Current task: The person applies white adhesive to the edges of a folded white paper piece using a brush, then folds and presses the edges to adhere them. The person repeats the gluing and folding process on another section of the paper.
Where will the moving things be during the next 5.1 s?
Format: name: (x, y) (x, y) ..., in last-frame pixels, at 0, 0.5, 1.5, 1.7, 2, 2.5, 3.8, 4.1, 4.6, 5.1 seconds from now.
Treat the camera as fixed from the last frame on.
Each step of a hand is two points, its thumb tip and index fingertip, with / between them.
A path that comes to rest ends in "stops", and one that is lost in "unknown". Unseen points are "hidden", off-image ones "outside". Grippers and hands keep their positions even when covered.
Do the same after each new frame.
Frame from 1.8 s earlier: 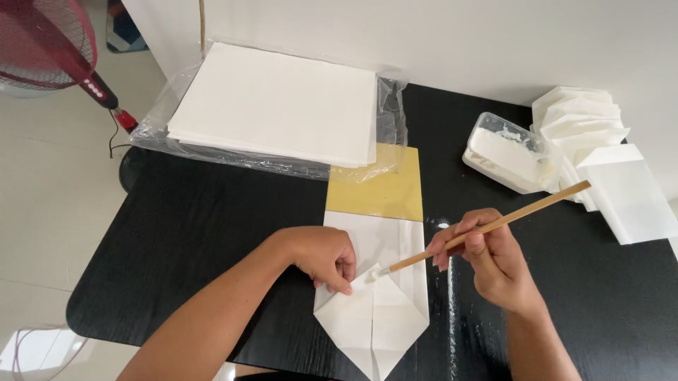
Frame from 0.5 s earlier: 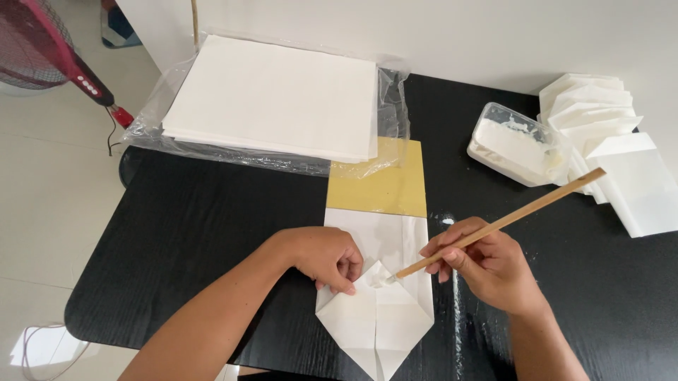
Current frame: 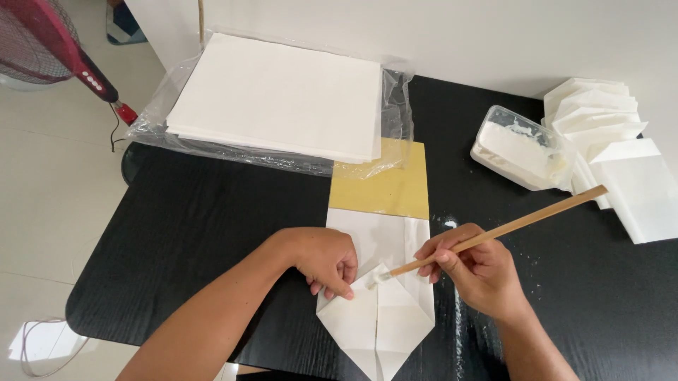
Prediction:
long wooden glue brush: (492, 234) (500, 239) (531, 259) (521, 244) (500, 236) (483, 235) (518, 232) (499, 223) (500, 223) (512, 209)
right hand: (441, 255)/(436, 253) (447, 259)/(446, 257) (464, 259)/(465, 256) (460, 259)/(457, 257) (444, 252)/(442, 249) (438, 252)/(434, 252) (462, 237)/(458, 239) (453, 241)/(450, 244) (452, 243)/(448, 244) (475, 235)/(470, 227)

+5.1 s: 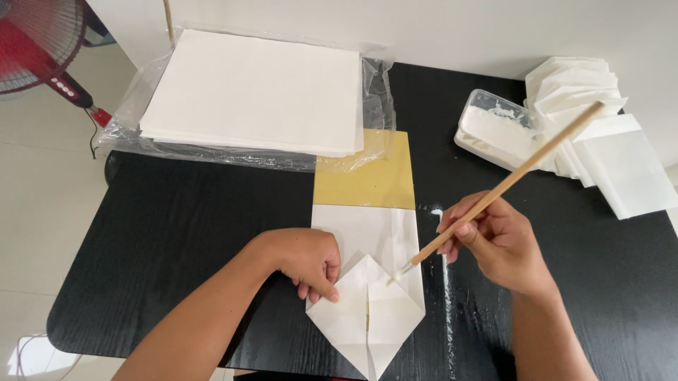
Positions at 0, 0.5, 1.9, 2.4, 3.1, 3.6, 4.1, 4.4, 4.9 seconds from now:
long wooden glue brush: (494, 195) (492, 194) (498, 229) (462, 212) (477, 205) (485, 237) (469, 219) (516, 216) (508, 222)
right hand: (458, 223)/(453, 215) (441, 223)/(439, 216) (425, 243)/(415, 238) (421, 253)/(405, 242) (433, 250)/(412, 231) (421, 255)/(409, 251) (415, 246)/(410, 243) (451, 236)/(447, 231) (437, 242)/(435, 237)

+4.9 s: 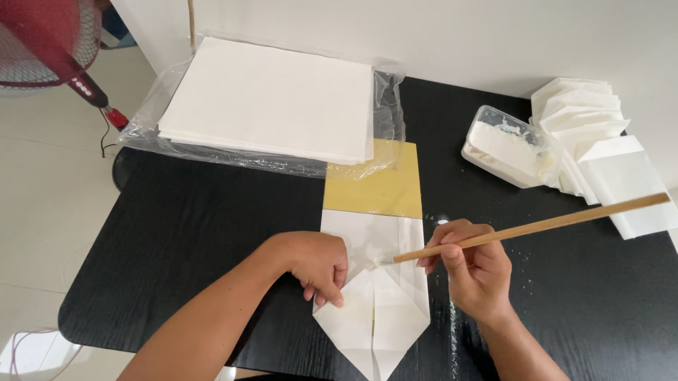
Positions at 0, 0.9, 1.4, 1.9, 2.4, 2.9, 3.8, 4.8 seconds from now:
long wooden glue brush: (517, 232) (493, 233) (522, 218) (500, 223) (477, 240) (513, 236) (537, 234) (485, 271)
right hand: (447, 249)/(445, 244) (433, 254)/(431, 251) (466, 237)/(457, 235) (440, 238)/(432, 235) (416, 260)/(416, 256) (449, 251)/(449, 253) (477, 253)/(467, 251) (416, 285)/(409, 272)

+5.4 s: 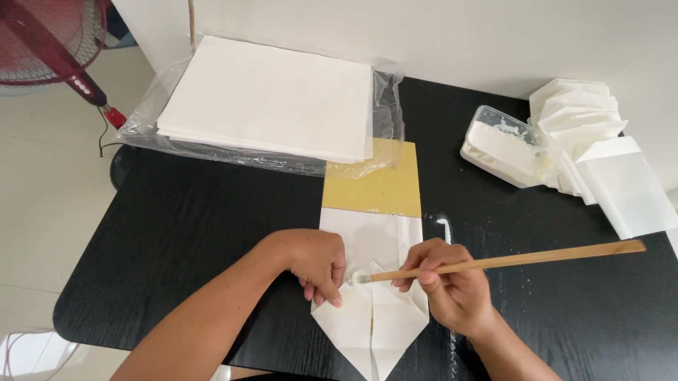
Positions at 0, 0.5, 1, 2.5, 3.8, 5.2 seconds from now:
long wooden glue brush: (498, 262) (491, 280) (511, 232) (522, 242) (494, 230) (506, 232)
right hand: (420, 275)/(403, 287) (419, 286)/(413, 272) (439, 257)/(452, 253) (450, 241)/(460, 242) (434, 253)/(427, 236) (439, 244)/(441, 243)

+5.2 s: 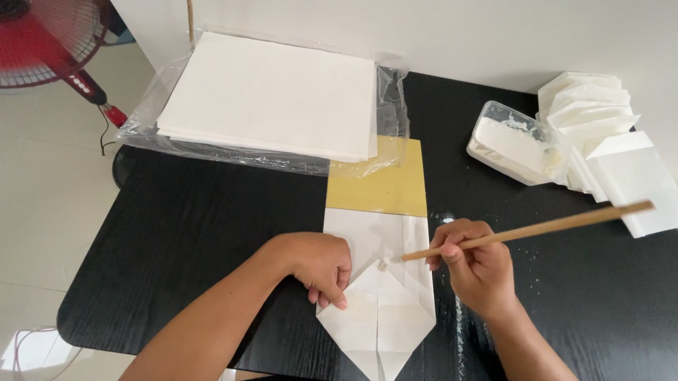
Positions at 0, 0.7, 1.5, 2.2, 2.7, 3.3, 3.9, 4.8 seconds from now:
long wooden glue brush: (517, 234) (518, 233) (482, 239) (514, 235) (517, 240) (514, 239) (490, 232) (512, 243)
right hand: (447, 246)/(449, 245) (458, 246)/(457, 246) (422, 254)/(425, 255) (441, 245)/(443, 245) (442, 254)/(443, 248) (437, 249)/(442, 249) (430, 256)/(427, 254) (440, 257)/(436, 248)

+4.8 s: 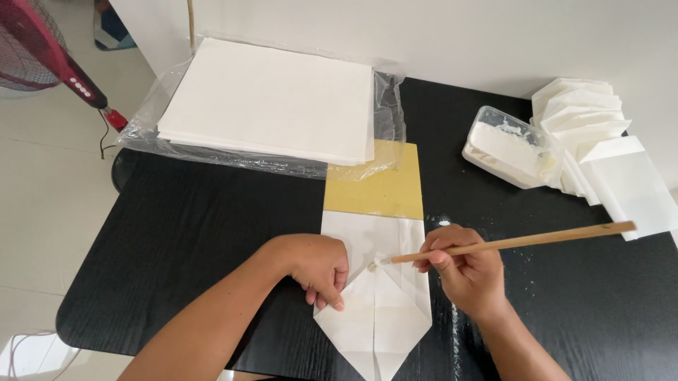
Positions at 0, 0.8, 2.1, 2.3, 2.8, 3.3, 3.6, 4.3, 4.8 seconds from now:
long wooden glue brush: (504, 243) (488, 226) (505, 226) (529, 224) (510, 228) (493, 235) (515, 235) (481, 240) (487, 239)
right hand: (434, 258)/(431, 249) (437, 251)/(436, 240) (445, 249)/(439, 242) (465, 244)/(463, 238) (450, 254)/(443, 250) (426, 255)/(422, 247) (446, 253)/(444, 245) (422, 256)/(419, 249) (423, 256)/(418, 250)

